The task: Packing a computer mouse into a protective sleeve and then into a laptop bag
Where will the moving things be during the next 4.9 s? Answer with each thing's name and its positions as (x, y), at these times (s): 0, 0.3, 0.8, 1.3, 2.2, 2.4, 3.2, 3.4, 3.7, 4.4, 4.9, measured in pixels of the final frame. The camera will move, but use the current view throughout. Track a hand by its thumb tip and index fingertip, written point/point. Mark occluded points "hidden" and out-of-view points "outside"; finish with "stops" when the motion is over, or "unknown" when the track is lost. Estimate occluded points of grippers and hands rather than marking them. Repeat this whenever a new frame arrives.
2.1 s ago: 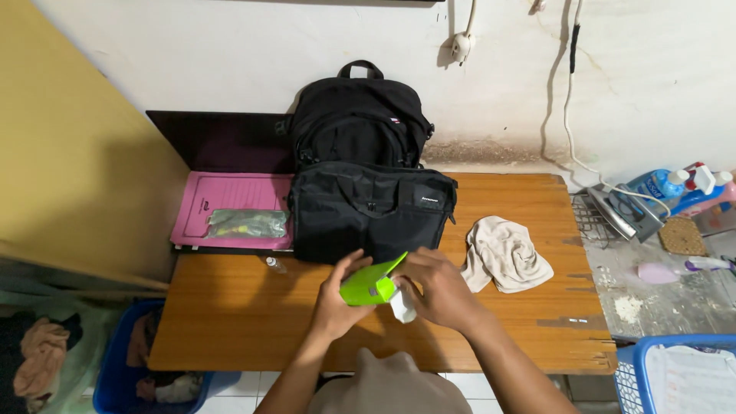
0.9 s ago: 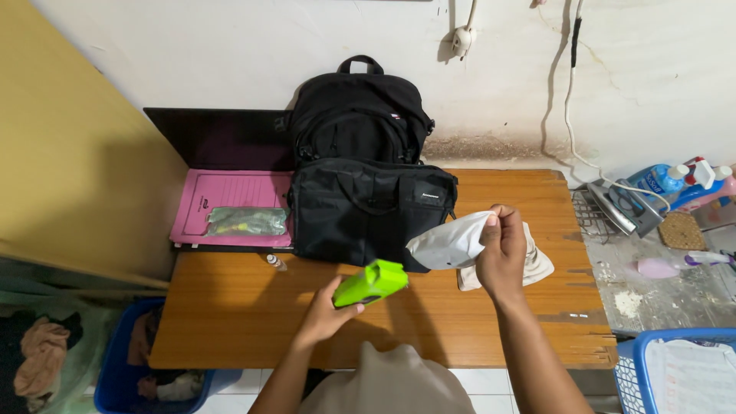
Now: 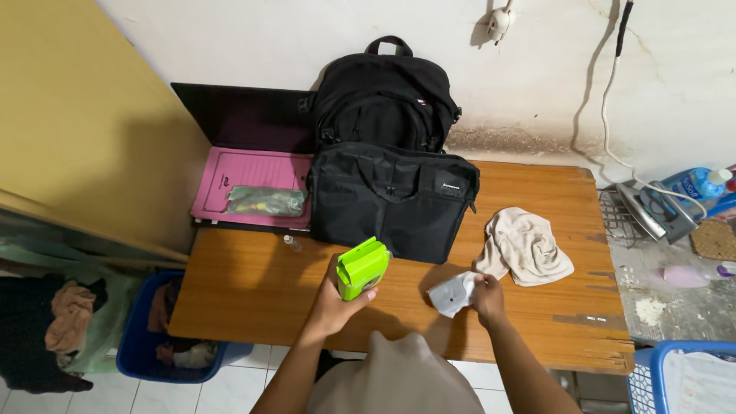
bright green mouse box: (362, 270) (360, 270) (346, 276) (345, 271) (370, 285) (365, 288) (369, 270) (362, 282) (364, 288) (374, 290) (366, 313)
white protective sleeve: (453, 294) (455, 298) (456, 295) (451, 300) (451, 300) (451, 300) (451, 300) (453, 289) (456, 289) (432, 268) (408, 257)
left hand: (374, 294)/(357, 261) (380, 301)/(363, 263) (371, 301)/(378, 273) (380, 289)/(356, 249) (383, 302)/(377, 244) (363, 304)/(373, 245) (376, 276)/(354, 247) (365, 295)/(337, 264) (366, 303)/(341, 270) (373, 286)/(362, 261) (376, 257)/(381, 253)
right hand: (481, 273)/(477, 276) (481, 280)/(480, 281) (479, 284)/(481, 279) (448, 253)/(448, 241) (384, 285)/(397, 262) (387, 284)/(401, 255) (410, 264)/(415, 246) (456, 273)/(465, 259) (464, 284)/(478, 276) (444, 265)/(445, 262) (433, 244)/(429, 247)

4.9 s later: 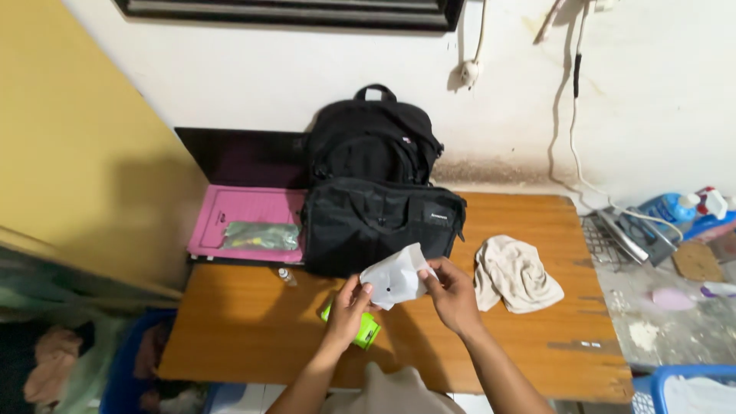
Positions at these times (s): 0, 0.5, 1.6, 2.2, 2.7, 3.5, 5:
white protective sleeve: (393, 277) (396, 283) (426, 307) (387, 292) (354, 323) (395, 301) (361, 274)
black computer mouse: hidden hidden hidden (445, 288) (427, 292) (476, 284) (399, 309)
left hand: (369, 286)/(374, 282) (363, 274)/(370, 271) (398, 315)/(394, 311) (352, 293)/(352, 300) (326, 308)/(328, 308) (373, 318)/(372, 305) (384, 318)/(386, 296)
right hand: (422, 271)/(419, 274) (426, 278)/(420, 285) (429, 313)/(430, 297) (443, 290)/(440, 282) (436, 303)/(434, 290) (477, 287)/(477, 269) (395, 333)/(406, 282)

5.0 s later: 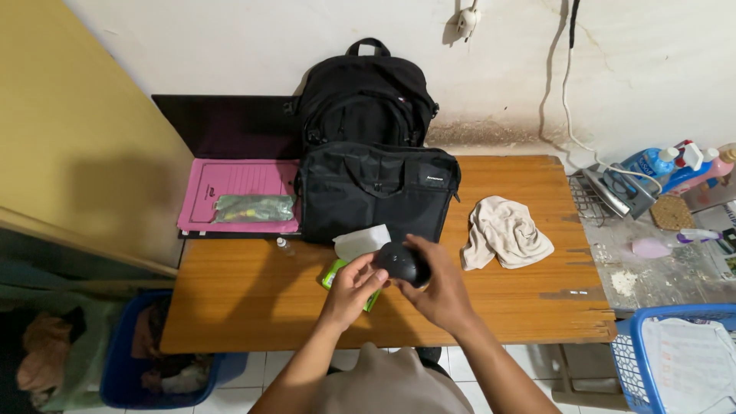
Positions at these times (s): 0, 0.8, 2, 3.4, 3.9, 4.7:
bright green mouse box: (336, 277) (336, 277) (336, 277) (336, 277) (358, 277) (404, 291)
black computer mouse: (401, 263) (385, 284) (412, 246) (410, 250) (442, 281) (429, 286)
left hand: (386, 273)/(387, 253) (385, 272)/(385, 270) (393, 247)/(393, 245) (390, 251)/(388, 249) (346, 300)/(369, 277) (387, 306)/(367, 286)
right hand: (398, 286)/(407, 235) (389, 308)/(388, 270) (414, 267)/(416, 224) (412, 270)/(412, 227) (434, 295)/(442, 275) (418, 299)/(427, 278)

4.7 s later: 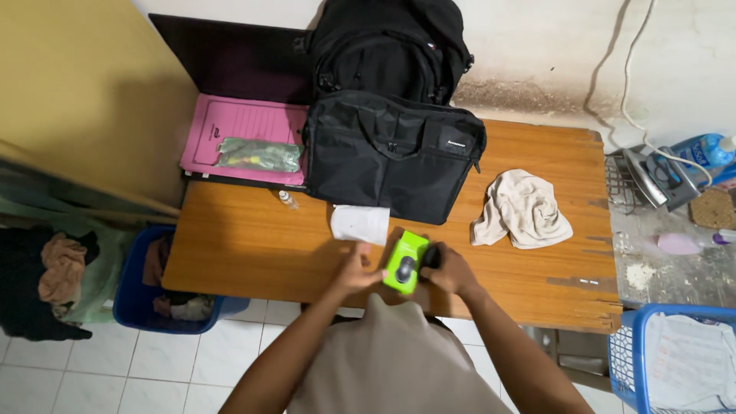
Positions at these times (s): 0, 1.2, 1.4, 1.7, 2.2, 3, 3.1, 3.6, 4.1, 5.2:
bright green mouse box: (405, 262) (405, 233) stops
white protective sleeve: (360, 224) (360, 224) (341, 228) (337, 233) stops
black computer mouse: (431, 259) (442, 257) (442, 255) (449, 253) (453, 253) (451, 252) (451, 252) (451, 252) (445, 245) (468, 197)
left hand: (386, 273)/(369, 250) (377, 263)/(369, 252) (355, 255)/(346, 246) (320, 278)/(297, 252) (325, 276)/(302, 251) stops
right hand: (419, 271)/(430, 250) (430, 272)/(444, 249) (432, 272)/(450, 250) (440, 265)/(461, 248) (444, 271)/(448, 247) (443, 269)/(455, 245) (444, 269)/(454, 241) (442, 270)/(455, 248) (439, 258)/(461, 231) (449, 218)/(485, 206)

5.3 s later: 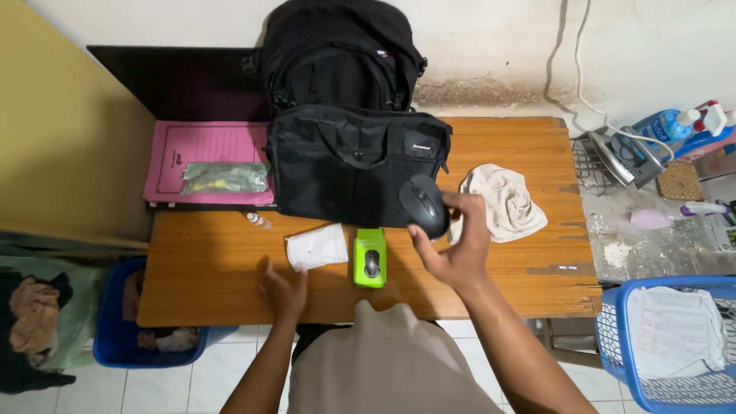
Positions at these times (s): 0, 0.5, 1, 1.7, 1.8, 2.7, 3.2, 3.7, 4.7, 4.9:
white protective sleeve: (316, 247) (326, 244) (327, 243) (361, 244) (365, 249) (376, 275) (368, 278) (366, 268) (389, 227) (388, 222)
black computer mouse: (423, 206) (422, 252) (411, 244) (405, 223) (404, 222) (402, 230) hidden hidden hidden hidden
left hand: (306, 270)/(269, 257) (332, 272)/(321, 223) (328, 260)/(320, 222) (372, 257)/(353, 215) (375, 265)/(365, 220) (379, 268)/(396, 259) (367, 244)/(389, 252) (351, 213)/(403, 223) (377, 232)/(383, 215) (367, 225)/(381, 209)
right hand: (414, 224)/(445, 200) (418, 262)/(430, 242) (406, 254)/(419, 231) (407, 229)/(402, 203) (406, 223)/(397, 203) (392, 236)/(389, 224) (388, 246)/(375, 237) (377, 248)/(381, 242) (408, 215)/(424, 184) (397, 223)/(400, 212)

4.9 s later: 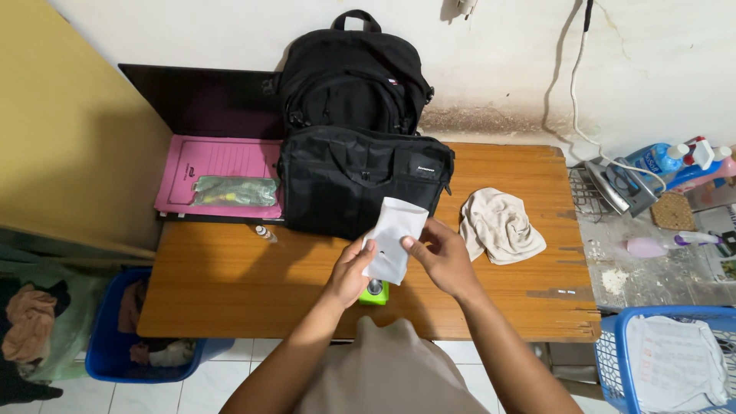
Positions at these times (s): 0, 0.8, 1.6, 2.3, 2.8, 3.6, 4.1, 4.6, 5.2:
white protective sleeve: (393, 240) (396, 247) (396, 257) (391, 251) (393, 260) (388, 262) (376, 259) (376, 276) (378, 295)
left hand: (374, 241)/(387, 227) (377, 239)/(372, 238) (393, 246)/(385, 243) (379, 236)/(373, 246) (378, 236)/(361, 227) (363, 235)/(366, 233) (351, 241)/(361, 231) (356, 246)/(366, 237) (383, 259)/(391, 256)
right hand: (404, 241)/(406, 230) (405, 239)/(407, 224) (402, 236)/(398, 240) (406, 234)/(401, 240) (413, 236)/(407, 242) (408, 236)/(410, 228) (412, 245)/(404, 244) (377, 281)/(377, 262) (385, 296)/(380, 278)

